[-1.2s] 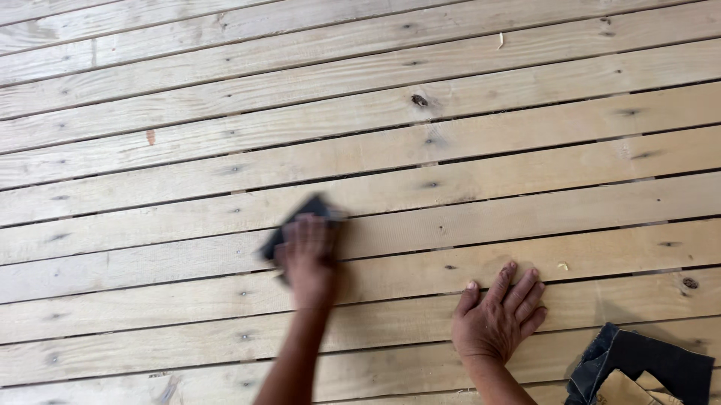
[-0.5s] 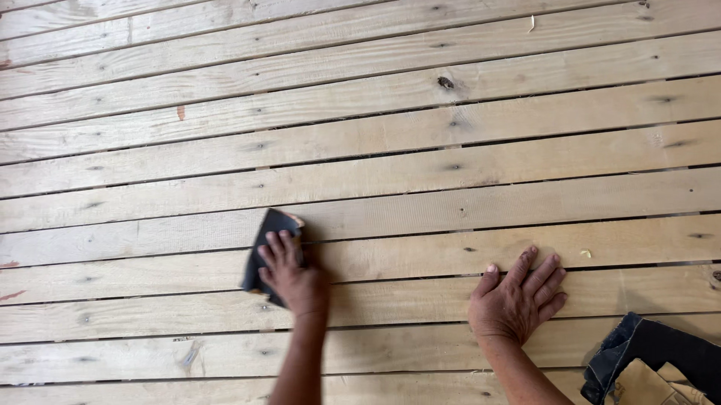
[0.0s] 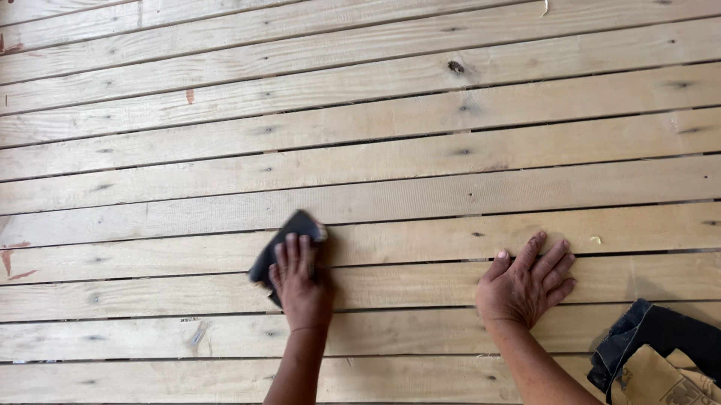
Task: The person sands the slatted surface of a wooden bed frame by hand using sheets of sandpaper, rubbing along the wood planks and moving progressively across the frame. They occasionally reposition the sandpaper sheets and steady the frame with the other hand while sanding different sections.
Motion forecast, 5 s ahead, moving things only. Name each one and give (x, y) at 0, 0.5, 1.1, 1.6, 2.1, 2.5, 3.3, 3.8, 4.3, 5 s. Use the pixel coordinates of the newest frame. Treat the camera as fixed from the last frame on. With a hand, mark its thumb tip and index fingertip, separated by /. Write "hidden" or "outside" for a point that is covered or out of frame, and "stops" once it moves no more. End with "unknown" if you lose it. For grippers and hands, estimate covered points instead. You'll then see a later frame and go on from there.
folded black sandpaper sheet: (288, 254) (326, 268) (402, 274) (422, 272) (410, 311) (306, 321) (386, 344) (397, 355) (447, 343) (416, 276)
left hand: (321, 264)/(311, 230) (341, 286)/(340, 244) (412, 302)/(429, 263) (436, 285)/(443, 249) (426, 327)/(427, 285) (328, 328)/(319, 288) (385, 371)/(405, 335) (404, 380)/(415, 341) (449, 362)/(452, 318) (430, 281)/(448, 253)
right hand: (502, 253)/(545, 232) (506, 242)/(547, 221) (505, 232)/(547, 204) (467, 294)/(497, 262) (475, 295)/(502, 261) (477, 291)/(504, 256) (488, 286)/(507, 251) (472, 283)/(492, 249) (499, 283)/(514, 246) (578, 266)/(614, 236)

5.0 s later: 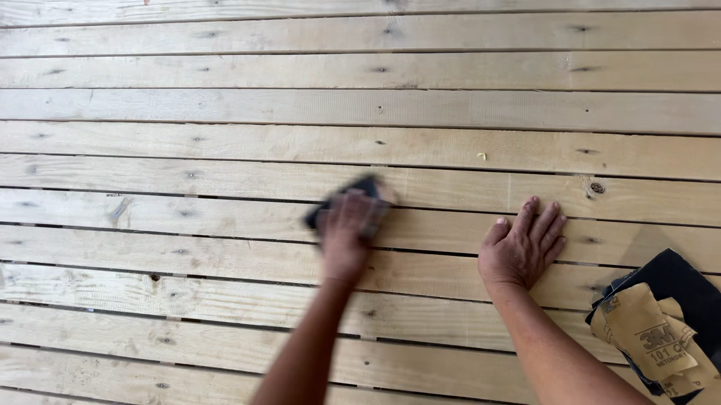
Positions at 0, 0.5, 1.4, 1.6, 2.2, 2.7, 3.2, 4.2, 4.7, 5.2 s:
folded black sandpaper sheet: (349, 210) (397, 205) (389, 171) (412, 171) (386, 169) (436, 154) (402, 140) (451, 142) (423, 145) (286, 147)
left hand: (363, 219)/(380, 190) (408, 228)/(423, 191) (403, 186)/(401, 141) (422, 198)/(437, 163) (391, 195)/(409, 165) (435, 180)/(448, 154) (396, 159)/(412, 162) (470, 163)/(481, 162) (440, 161)/(457, 162) (298, 161)/(315, 161)
right hand: (500, 217)/(536, 193) (506, 201)/(549, 179) (512, 194)/(563, 182) (512, 195)/(563, 183) (515, 199)/(567, 187) (519, 199)/(569, 188) (517, 202)/(567, 189) (517, 201)/(563, 188) stops

